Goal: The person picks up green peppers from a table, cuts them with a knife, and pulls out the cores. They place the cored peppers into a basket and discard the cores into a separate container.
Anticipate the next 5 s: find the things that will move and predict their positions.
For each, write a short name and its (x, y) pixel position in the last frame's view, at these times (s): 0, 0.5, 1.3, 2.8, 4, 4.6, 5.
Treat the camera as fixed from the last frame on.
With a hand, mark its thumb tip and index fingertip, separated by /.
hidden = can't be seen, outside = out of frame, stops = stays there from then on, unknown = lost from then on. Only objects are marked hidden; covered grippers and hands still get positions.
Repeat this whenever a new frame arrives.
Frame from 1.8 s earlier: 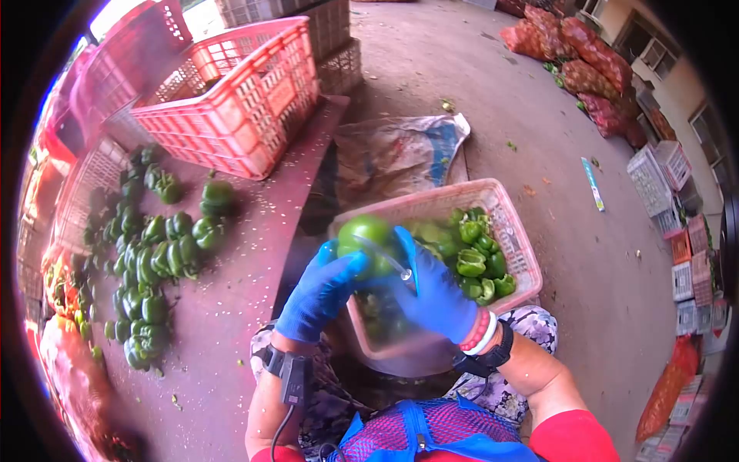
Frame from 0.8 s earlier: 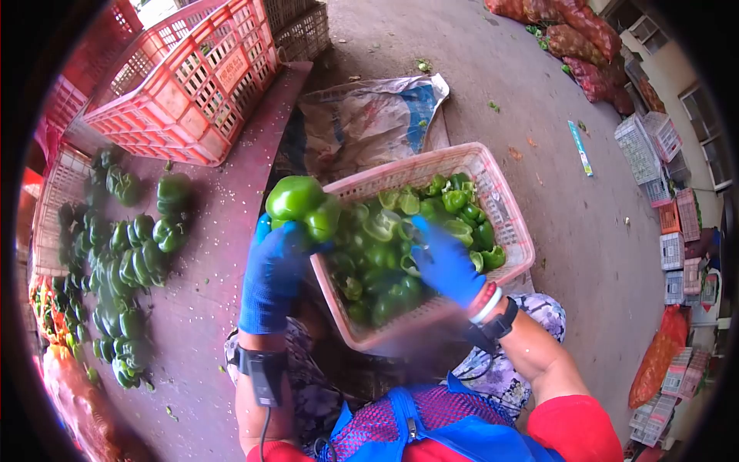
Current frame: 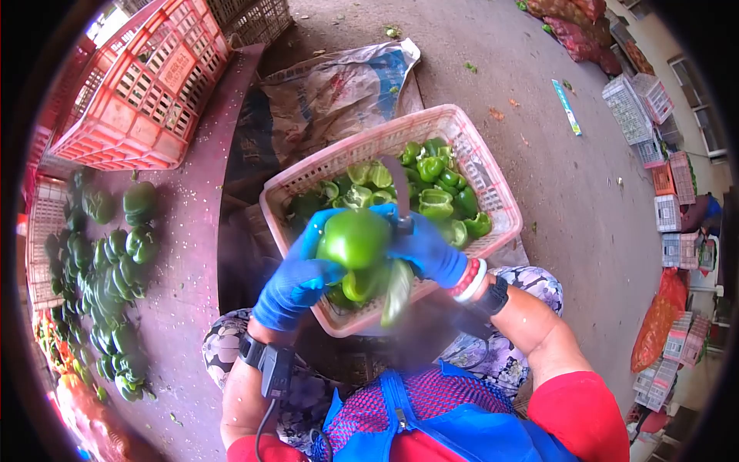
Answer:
curved knife: (402, 208) (379, 204) (378, 203) (426, 191) (379, 195) (425, 343) (439, 306)
green bell pepper: (356, 243) (352, 229) (348, 221) (316, 208) (342, 209) (282, 216) (318, 221)
left hand: (338, 263)/(350, 215) (352, 253)/(362, 216) (333, 225)/(321, 198) (291, 193)/(332, 192) (336, 227)/(320, 202) (243, 201)/(291, 181) (293, 201)/(325, 197)
right hand: (376, 248)/(360, 210) (360, 223)/(355, 196) (364, 218)/(360, 215) (401, 202)/(406, 172) (355, 209)/(351, 203) (437, 346)/(431, 341) (411, 318)/(408, 311)

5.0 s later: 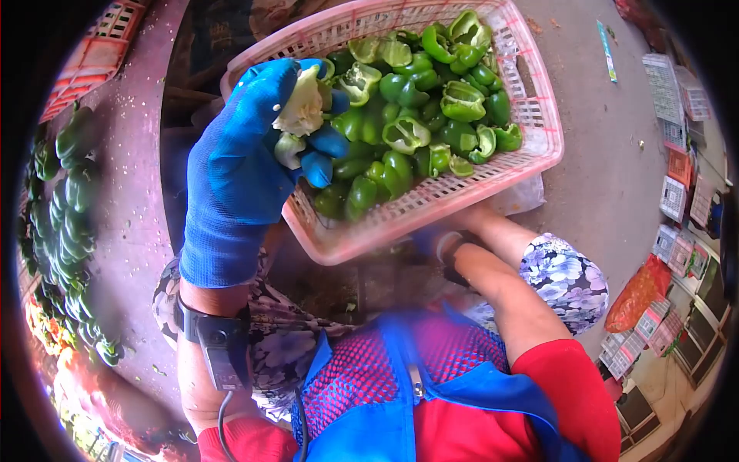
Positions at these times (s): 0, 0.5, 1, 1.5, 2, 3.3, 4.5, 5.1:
curved knife: (456, 232) (496, 164) (535, 84) (473, 91) (373, 160) (635, 105) (562, 58) (377, 36)
green bell pepper: (300, 106) (257, 148) hidden hidden hidden hidden hidden hidden
green bell pepper: (81, 185) (81, 185) (81, 185) (81, 185) (81, 185) (81, 185) (79, 184) (311, 99)
left hand: (252, 71)/(317, 66) (214, 88)/(268, 76) (179, 419)/(184, 416) (226, 418)/(225, 414) (333, 207)/(323, 193) (439, 147)/(443, 95) (83, 174)/(73, 189) (304, 151)/(259, 41)
right hand: (412, 232)/(408, 222) (492, 234)/(498, 226) (512, 100)/(504, 94) (453, 115)/(449, 115) (359, 168)/(359, 170) (657, 90)/(637, 63) (585, 18)/outside (335, 44)/(306, 56)

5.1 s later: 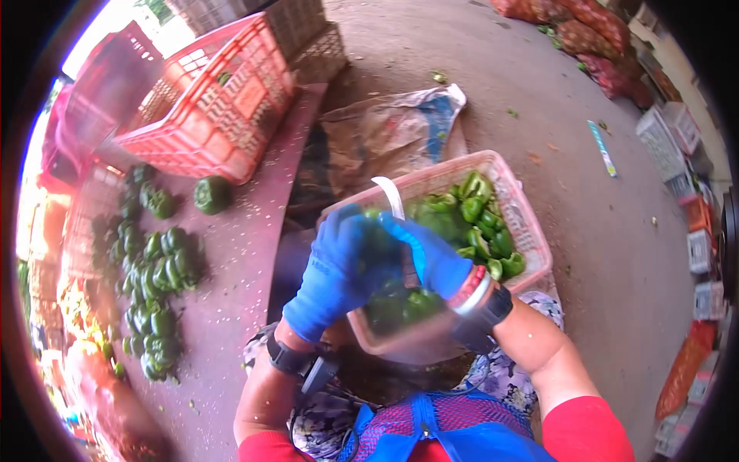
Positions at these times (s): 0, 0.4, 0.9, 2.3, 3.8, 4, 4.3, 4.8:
curved knife: (398, 216) (409, 204) (398, 236) (437, 205) (394, 212) (411, 216) (419, 217) (451, 203)
green bell pepper: (375, 240) (380, 229) (369, 215) (399, 236) (391, 232) (391, 231) (394, 228) (411, 222)
left hand: (372, 258)/(362, 218) (372, 245)/(385, 216) (377, 229)/(366, 210) (364, 245)/(395, 218) (390, 231)/(393, 229) (396, 251)/(395, 237) (389, 232)/(397, 229) (397, 209)/(408, 211)
right hand: (383, 221)/(373, 222) (394, 225)/(385, 205) (399, 248)/(404, 204) (443, 229)/(409, 218) (396, 240)/(404, 231) (398, 235)/(399, 230) (403, 229)/(404, 224) (430, 208)/(424, 204)

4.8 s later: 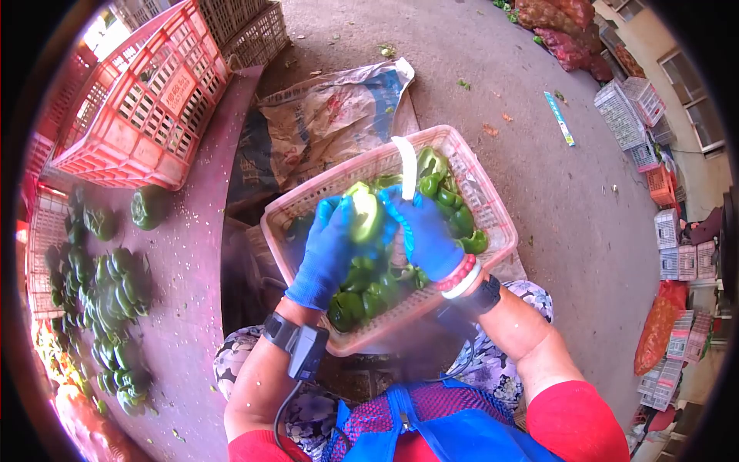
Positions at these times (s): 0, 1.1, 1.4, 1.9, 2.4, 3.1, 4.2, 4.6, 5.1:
curved knife: (409, 191) (378, 221) (387, 213) (386, 236) (356, 253) (422, 197) (356, 231) (325, 251) (344, 227)
green bell pepper: (364, 215) (368, 239) (369, 234) (373, 253) (366, 268) (345, 249) hidden hidden hidden
green bell pepper: (136, 290) (136, 290) (136, 290) (136, 290) (136, 290) (136, 290) (126, 290) (151, 292) hidden
left hand: (347, 202)/(360, 201) (351, 222)/(361, 243) (351, 227)/(366, 240) (363, 251)/(370, 258) (357, 258)/(357, 254) (329, 264)/(360, 230) (136, 281)/(123, 276) (151, 295)/(134, 286) (259, 194)/(241, 159)
right hand: (385, 198)/(378, 193) (355, 276)/(366, 206) (365, 273)/(358, 201) (382, 283)/(358, 223) (375, 284)/(368, 239) (402, 204)/(390, 204) (343, 225)/(335, 230) (309, 255)/(301, 252) (330, 223)/(329, 230)

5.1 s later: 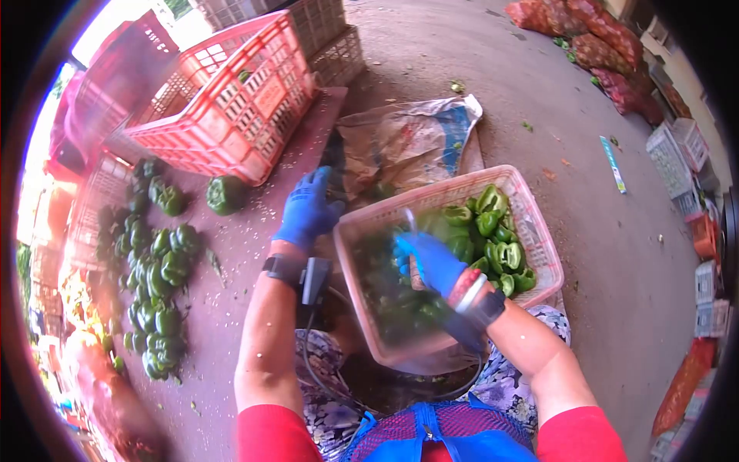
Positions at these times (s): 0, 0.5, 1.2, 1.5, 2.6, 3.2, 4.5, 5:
curved knife: (413, 245) (485, 253) (478, 227) (473, 227) (442, 272) (431, 246) (441, 255) (469, 240)
green bell pepper: hidden hidden (357, 204) (358, 208) (326, 290) (399, 264) (365, 234) (418, 268)
left hand: (339, 204)/(327, 170) (363, 186)/(356, 187) (360, 224)/(352, 198) (362, 221)/(353, 199) (316, 274)/(329, 274) (408, 283)/(401, 246) (370, 245)/(370, 230) (397, 284)/(407, 247)
right hand: (402, 239)/(399, 246) (489, 246)/(473, 247) (481, 225)/(471, 232) (474, 226)/(466, 233) (429, 297)/(422, 285) (416, 272)/(409, 246) (421, 278)/(426, 243) (453, 255)/(430, 232)

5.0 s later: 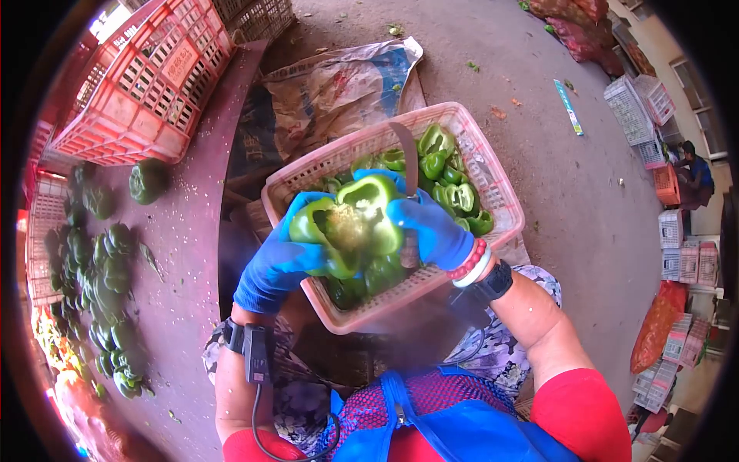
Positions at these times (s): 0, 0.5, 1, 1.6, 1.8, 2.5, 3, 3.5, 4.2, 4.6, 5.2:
curved knife: (411, 185) (459, 157) (411, 191) (395, 186) (383, 185) (412, 168) (395, 189) (404, 198) (389, 276) (393, 200) (358, 239)
green bell pepper: (349, 226) (414, 166) (363, 211) (351, 202) (343, 199) (340, 203) (366, 197) (355, 209) (342, 218) (358, 221) outside
left hand: (325, 250)/(335, 201) (336, 214)/(322, 184) (365, 229)/(354, 205) (345, 213)/(342, 197) (341, 216)/(331, 196) (353, 223)/(339, 181) (362, 207)/(365, 187) (327, 188)/(347, 193) (342, 222)/(346, 208) (368, 227)/(375, 199) outside
right hand: (392, 205)/(362, 180) (452, 155)/(415, 149) (386, 194)/(369, 182) (362, 226)/(359, 143) (346, 229)/(345, 159) (394, 181)/(394, 174) (380, 199)/(380, 179) (378, 211)/(372, 190) (378, 243)/(370, 236) (375, 217)/(370, 202) (385, 246)/(367, 243)

